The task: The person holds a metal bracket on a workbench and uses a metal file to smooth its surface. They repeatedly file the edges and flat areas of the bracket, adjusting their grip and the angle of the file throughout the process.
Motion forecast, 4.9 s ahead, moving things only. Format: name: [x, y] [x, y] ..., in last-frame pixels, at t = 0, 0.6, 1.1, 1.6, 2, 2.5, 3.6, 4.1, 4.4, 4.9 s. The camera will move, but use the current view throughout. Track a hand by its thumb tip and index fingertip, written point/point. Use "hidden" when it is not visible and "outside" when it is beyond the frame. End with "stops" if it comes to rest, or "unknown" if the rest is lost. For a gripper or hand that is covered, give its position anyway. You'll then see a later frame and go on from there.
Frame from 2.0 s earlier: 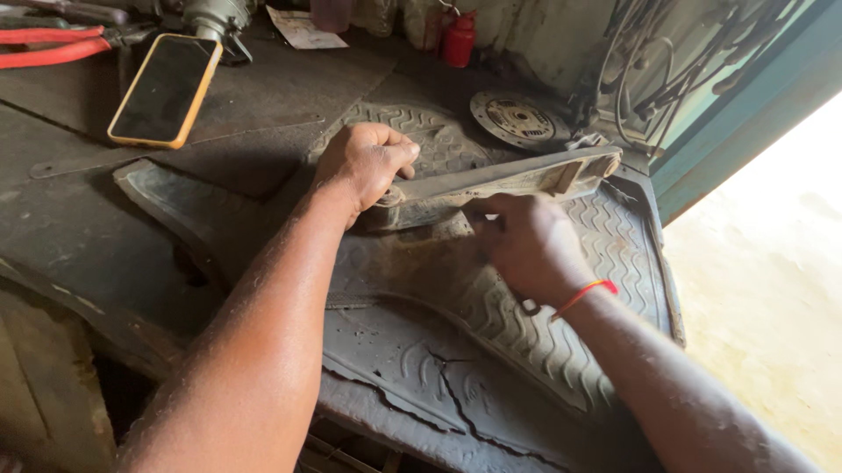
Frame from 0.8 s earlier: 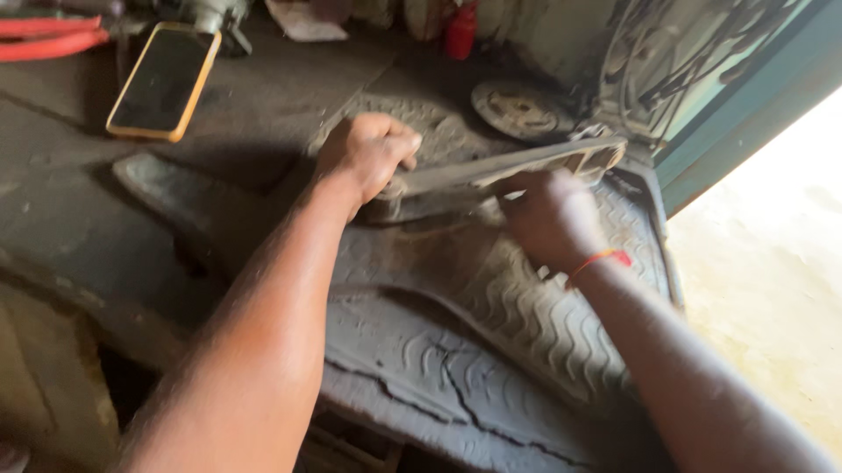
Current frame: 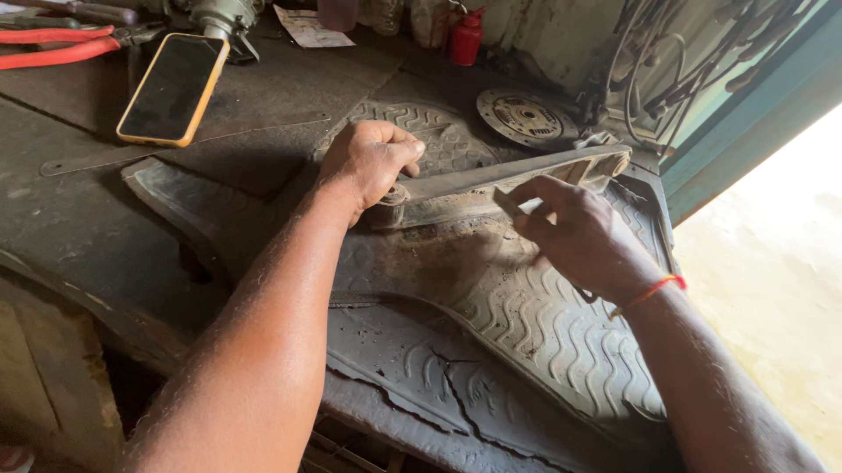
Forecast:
flat metal file: [518, 214] [511, 218] [504, 213] [497, 205] [485, 204] [480, 213] [479, 212] [473, 216] [468, 212] [470, 207]
right hand: [519, 226]/[513, 208] [524, 236]/[506, 212] [528, 219]/[516, 216] [522, 207]/[514, 211] [508, 211]/[498, 210] [506, 214]/[493, 217] [497, 225]/[484, 211] [504, 236]/[481, 221] [503, 213]/[478, 211] [503, 210]/[482, 210]

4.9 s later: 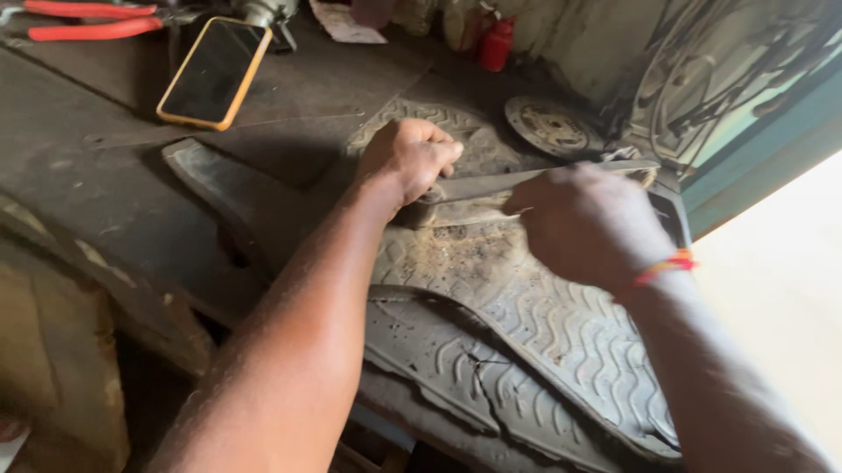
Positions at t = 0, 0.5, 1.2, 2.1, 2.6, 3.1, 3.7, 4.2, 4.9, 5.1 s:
flat metal file: [503, 208] [509, 211] [499, 209] [485, 213] [485, 215] [485, 213] [491, 214] [494, 212] [479, 212] [462, 212]
right hand: [537, 213]/[513, 212] [541, 218]/[519, 210] [533, 213]/[509, 211] [507, 215]/[492, 213] [524, 213]/[503, 220] [511, 211]/[492, 212] [519, 216]/[504, 216] [509, 206]/[501, 209] [508, 213]/[493, 216] [495, 215]/[480, 218]

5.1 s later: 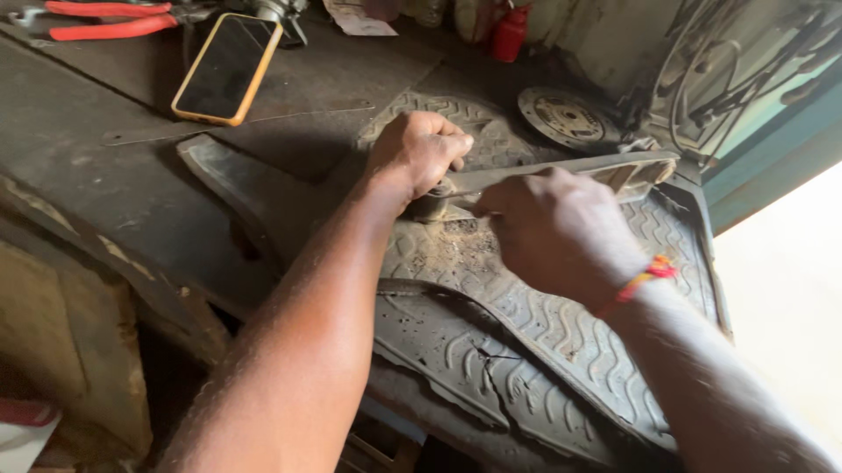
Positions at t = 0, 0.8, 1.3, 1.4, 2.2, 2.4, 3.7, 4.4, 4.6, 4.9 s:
flat metal file: [470, 206] [470, 207] [486, 202] [492, 206] [484, 204] [472, 204] [517, 206] [522, 206] [513, 203] [505, 203]
left hand: [475, 135]/[469, 142] [472, 137]/[467, 145] [468, 139]/[463, 151] [468, 141]/[459, 152] [467, 135]/[461, 144] [468, 134]/[464, 144] [463, 142]/[457, 151] [461, 145]/[453, 154] [467, 142]/[464, 150] [465, 135]/[461, 142]
right hand: [503, 209]/[488, 212] [508, 216]/[486, 213] [516, 216]/[503, 210] [526, 222]/[509, 210] [521, 211]/[503, 211] [520, 210]/[494, 209] [526, 210]/[520, 207] [540, 212]/[535, 211] [531, 206]/[528, 202] [516, 210]/[512, 206]

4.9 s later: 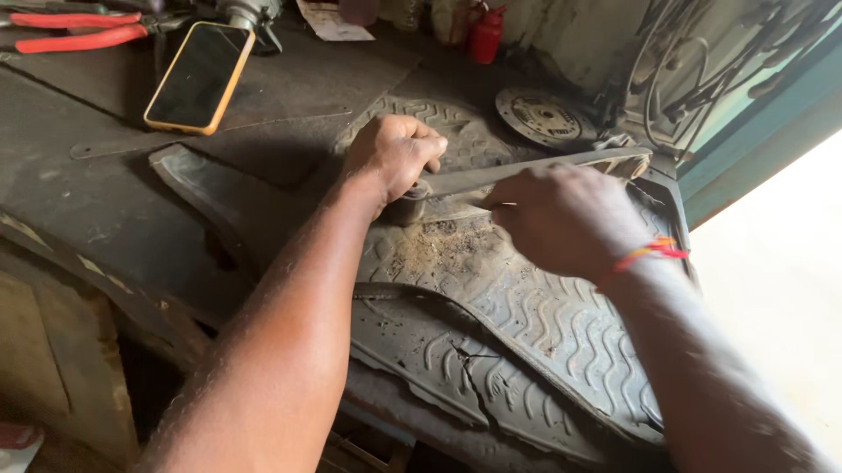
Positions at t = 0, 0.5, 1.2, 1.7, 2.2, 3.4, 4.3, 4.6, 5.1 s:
flat metal file: [487, 204] [501, 211] [492, 213] [518, 212] [499, 214] [499, 213] [468, 214] [478, 211] [484, 214]
long metal bracket: [518, 173] [524, 177] [523, 175] [526, 178] [527, 173] [512, 178] [528, 170] stops
right hand: [498, 210]/[494, 206] [510, 223]/[503, 209] [509, 227]/[502, 213] [519, 226]/[513, 213] [506, 230]/[497, 215] [503, 226]/[501, 211] [480, 229]/[474, 216] [488, 225]/[481, 212] [490, 211]/[497, 212]

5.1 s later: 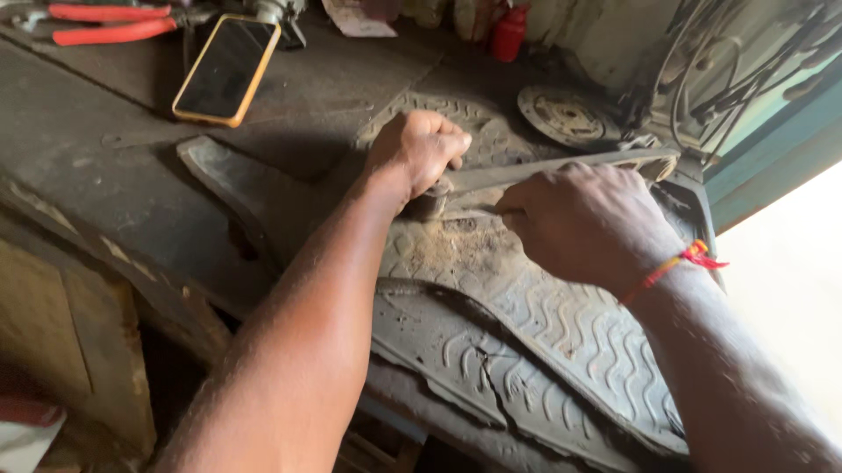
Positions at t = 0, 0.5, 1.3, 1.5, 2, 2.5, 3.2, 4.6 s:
flat metal file: [495, 209] [490, 205] [492, 204] [483, 213] [486, 204] [481, 203] [501, 209] [489, 192]
right hand: [501, 206]/[508, 208] [502, 208]/[510, 220] [522, 215]/[502, 196] [504, 239]/[481, 215] [526, 200]/[518, 218] [515, 202]/[517, 222] [502, 221]/[493, 207] [511, 197]/[506, 192]

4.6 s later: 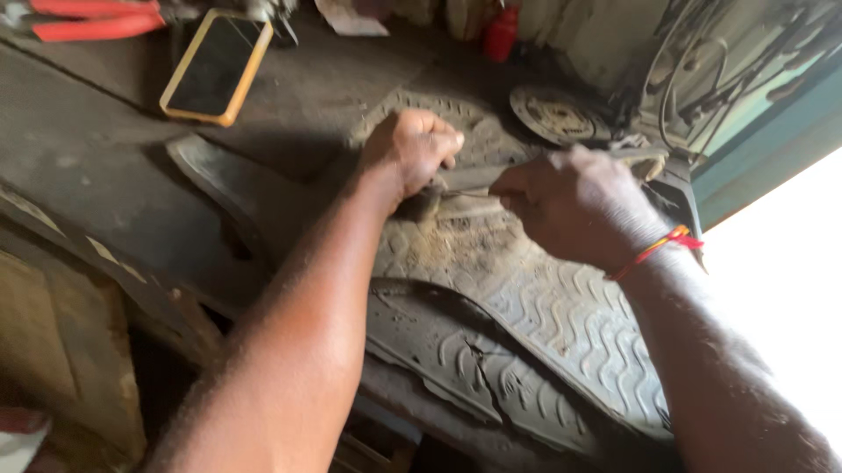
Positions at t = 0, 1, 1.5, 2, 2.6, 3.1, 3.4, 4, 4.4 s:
flat metal file: [484, 192] [471, 209] [508, 213] [510, 214] [516, 211] [486, 209] [473, 211] [501, 205] [491, 206]
long metal bracket: [526, 168] [529, 170] [536, 175] [536, 176] [548, 169] [531, 167] [530, 168] [540, 170] [538, 171]
right hand: [506, 197]/[501, 192] [484, 209]/[477, 204] [530, 219]/[512, 199] [506, 228]/[497, 208] [510, 223]/[514, 204] [492, 225]/[496, 211] [478, 227]/[486, 214] [494, 221]/[501, 206] [487, 223]/[495, 208]

